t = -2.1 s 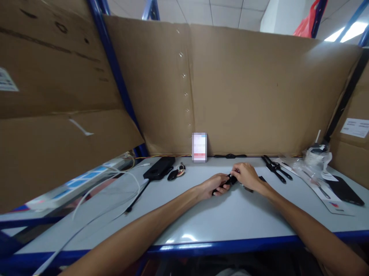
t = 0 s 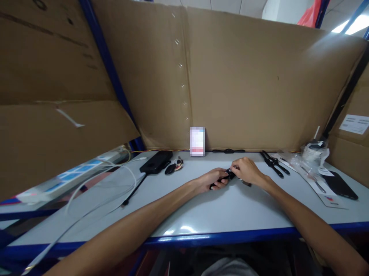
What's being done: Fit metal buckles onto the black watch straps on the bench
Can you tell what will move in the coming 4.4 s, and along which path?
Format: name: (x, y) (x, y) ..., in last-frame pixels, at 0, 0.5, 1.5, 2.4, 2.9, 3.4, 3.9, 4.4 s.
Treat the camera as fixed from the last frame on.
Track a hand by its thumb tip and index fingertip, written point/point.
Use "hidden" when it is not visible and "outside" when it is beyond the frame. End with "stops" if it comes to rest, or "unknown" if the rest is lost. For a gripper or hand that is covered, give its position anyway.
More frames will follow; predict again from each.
black smartwatch with strap: (230, 174) (230, 175) (230, 176) (229, 166) stops
left hand: (229, 177)/(228, 174) (230, 176)/(230, 175) (230, 178)/(232, 176) (231, 167)/(226, 172) stops
right hand: (231, 167)/(232, 173) (230, 168)/(230, 173) (230, 169)/(233, 173) (239, 151)/(241, 159) (227, 159)/(233, 170) stops

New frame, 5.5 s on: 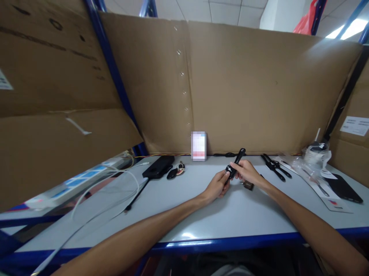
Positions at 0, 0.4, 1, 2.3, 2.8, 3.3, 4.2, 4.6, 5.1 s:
black smartwatch with strap: (231, 170) (229, 169) (234, 170) (266, 151) (273, 150) (270, 152) (261, 162) stops
black smartwatch with strap: (229, 155) (229, 155) (229, 155) (229, 155) (229, 155) (229, 155) (229, 155) (229, 156) (228, 175)
left hand: (232, 170)/(231, 178) (231, 170)/(230, 177) (232, 171)/(229, 179) (231, 167)/(232, 173) (230, 166)/(230, 174) (230, 166)/(230, 175) (228, 170)/(229, 170) (219, 166)/(222, 163) (227, 178)/(222, 175)
right hand: (229, 162)/(233, 174) (231, 160)/(234, 174) (228, 163)/(233, 174) (252, 150)/(255, 153) (269, 150)/(273, 147) (268, 150)/(269, 150) (244, 161)/(241, 161) (235, 163)/(229, 160) (251, 154)/(246, 156)

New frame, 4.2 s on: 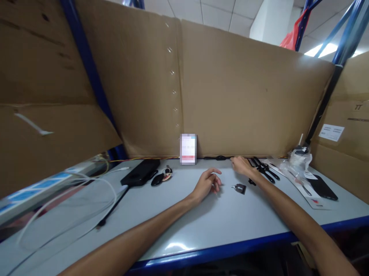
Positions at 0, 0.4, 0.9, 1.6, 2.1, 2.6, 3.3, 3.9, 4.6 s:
black smartwatch with strap: (221, 158) (220, 159) (219, 179) (216, 171) (216, 174) (218, 175) stops
small black plastic piece: (252, 182) (252, 182) (252, 182) (251, 182) (248, 181) (244, 175) hidden hidden (244, 177)
left hand: (220, 175)/(220, 174) (210, 170)/(213, 167) (218, 182)/(213, 179) (220, 173)/(214, 177) (217, 171)/(216, 177) (216, 172)/(220, 181) stops
right hand: (235, 164)/(232, 165) (226, 166)/(220, 164) (243, 158)/(237, 159) (251, 182)/(250, 181) (247, 183)/(249, 180) (244, 178)/(247, 179) (235, 185)/(234, 186) (238, 187)/(238, 185) (247, 173)/(246, 172)

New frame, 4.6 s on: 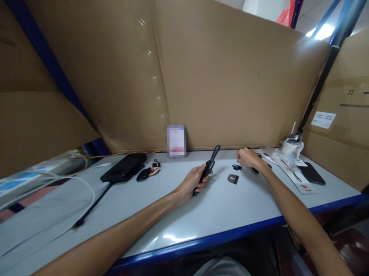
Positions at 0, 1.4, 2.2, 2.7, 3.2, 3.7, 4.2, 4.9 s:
black smartwatch with strap: (208, 166) (208, 166) (211, 166) (213, 168) (213, 166) (195, 153) (177, 143) (176, 150)
smartphone with timer display: (177, 141) (177, 141) (177, 141) (177, 141) (177, 141) (177, 141) (185, 144) (201, 151)
square metal buckle piece: (233, 179) (229, 173) (217, 168) (212, 167) (212, 165) (192, 153) (172, 142) (172, 150)
left hand: (209, 162)/(211, 173) (208, 164)/(211, 172) (212, 163)/(211, 173) (217, 168)/(214, 174) (214, 166)/(213, 175) (196, 150)/(197, 163) (175, 140)/(181, 153) (178, 148)/(178, 153)
right hand: (239, 163)/(239, 162) (228, 181)/(230, 177) (216, 172)/(221, 172) (216, 173)/(218, 173) (215, 172)/(217, 174) unknown

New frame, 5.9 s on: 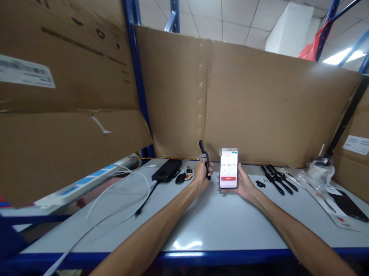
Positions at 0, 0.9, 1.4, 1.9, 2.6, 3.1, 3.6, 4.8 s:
black smartwatch with strap: (205, 159) (198, 145) (197, 146) (193, 144) (233, 177) (239, 179) stops
smartphone with timer display: (229, 169) (211, 153) stops
square metal buckle piece: (203, 158) (196, 145) (196, 145) (192, 143) (233, 175) (238, 177) (238, 178) hidden
small black plastic piece: (261, 184) (261, 184) (261, 184) (261, 184) (261, 184) (259, 183) (249, 175) (241, 178)
left hand: (205, 158)/(207, 160) (198, 145)/(200, 150) (198, 146)/(201, 149) (193, 145)/(197, 149) (237, 174)/(232, 182) (241, 178)/(235, 186) (240, 179)/(237, 185) (244, 181)/(242, 188)
right hand: (237, 164)/(222, 169) (218, 151)/(215, 152) (217, 150)/(213, 151) (228, 147)/(224, 152) (262, 184)/(265, 184) (258, 186)/(261, 186) (246, 174)/(250, 177) (239, 178)/(242, 185)

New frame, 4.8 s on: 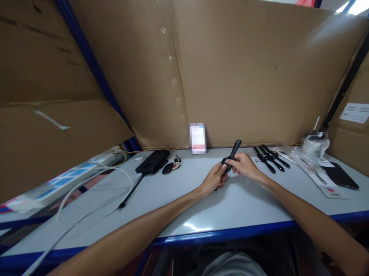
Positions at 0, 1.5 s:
left hand: (230, 163)/(230, 171) (226, 160)/(222, 168)
right hand: (226, 161)/(231, 168) (261, 147)/(263, 152)

